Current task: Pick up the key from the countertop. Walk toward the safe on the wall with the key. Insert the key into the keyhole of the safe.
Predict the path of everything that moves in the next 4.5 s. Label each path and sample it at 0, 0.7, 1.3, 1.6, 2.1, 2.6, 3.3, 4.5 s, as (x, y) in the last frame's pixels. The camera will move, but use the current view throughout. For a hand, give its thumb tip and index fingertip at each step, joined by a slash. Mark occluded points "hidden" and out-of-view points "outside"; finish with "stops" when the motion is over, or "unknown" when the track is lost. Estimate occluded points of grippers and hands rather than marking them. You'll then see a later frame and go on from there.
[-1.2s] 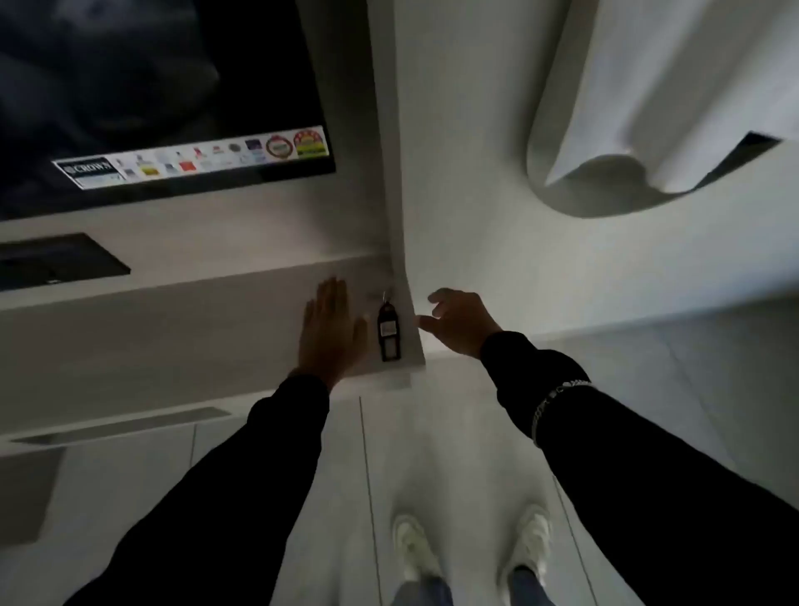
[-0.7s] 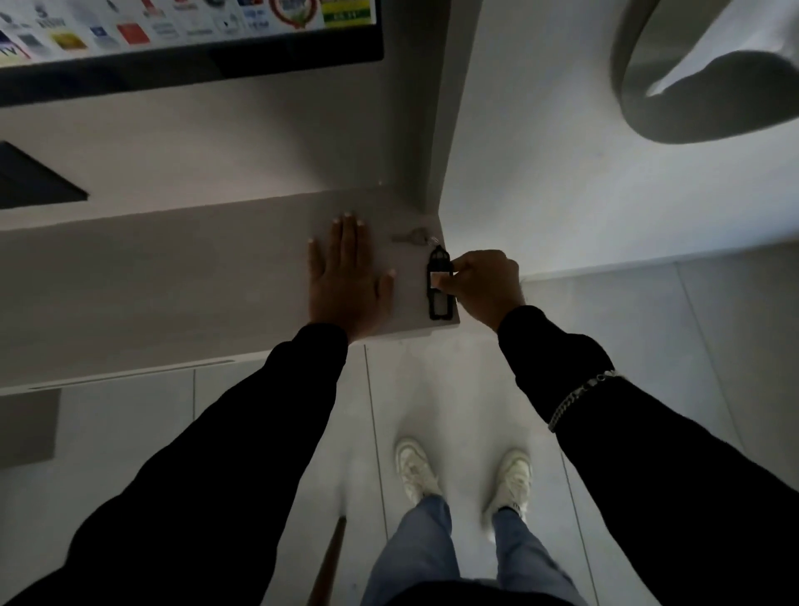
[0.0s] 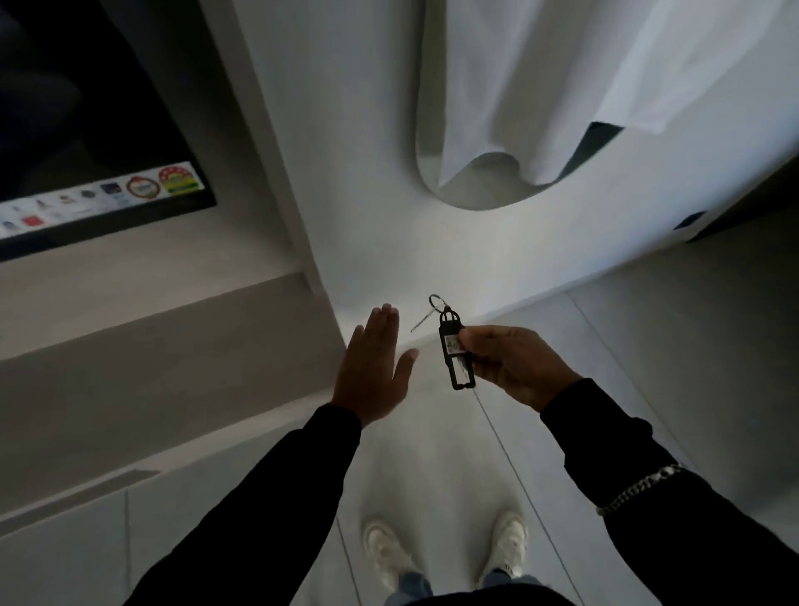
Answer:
key with black tag fob: (453, 344) outside outside outside outside outside outside outside
left hand: (409, 352)/(390, 310) (781, 293)/(761, 239) outside outside outside outside outside outside
right hand: (458, 337)/(450, 335) outside outside outside outside outside outside outside

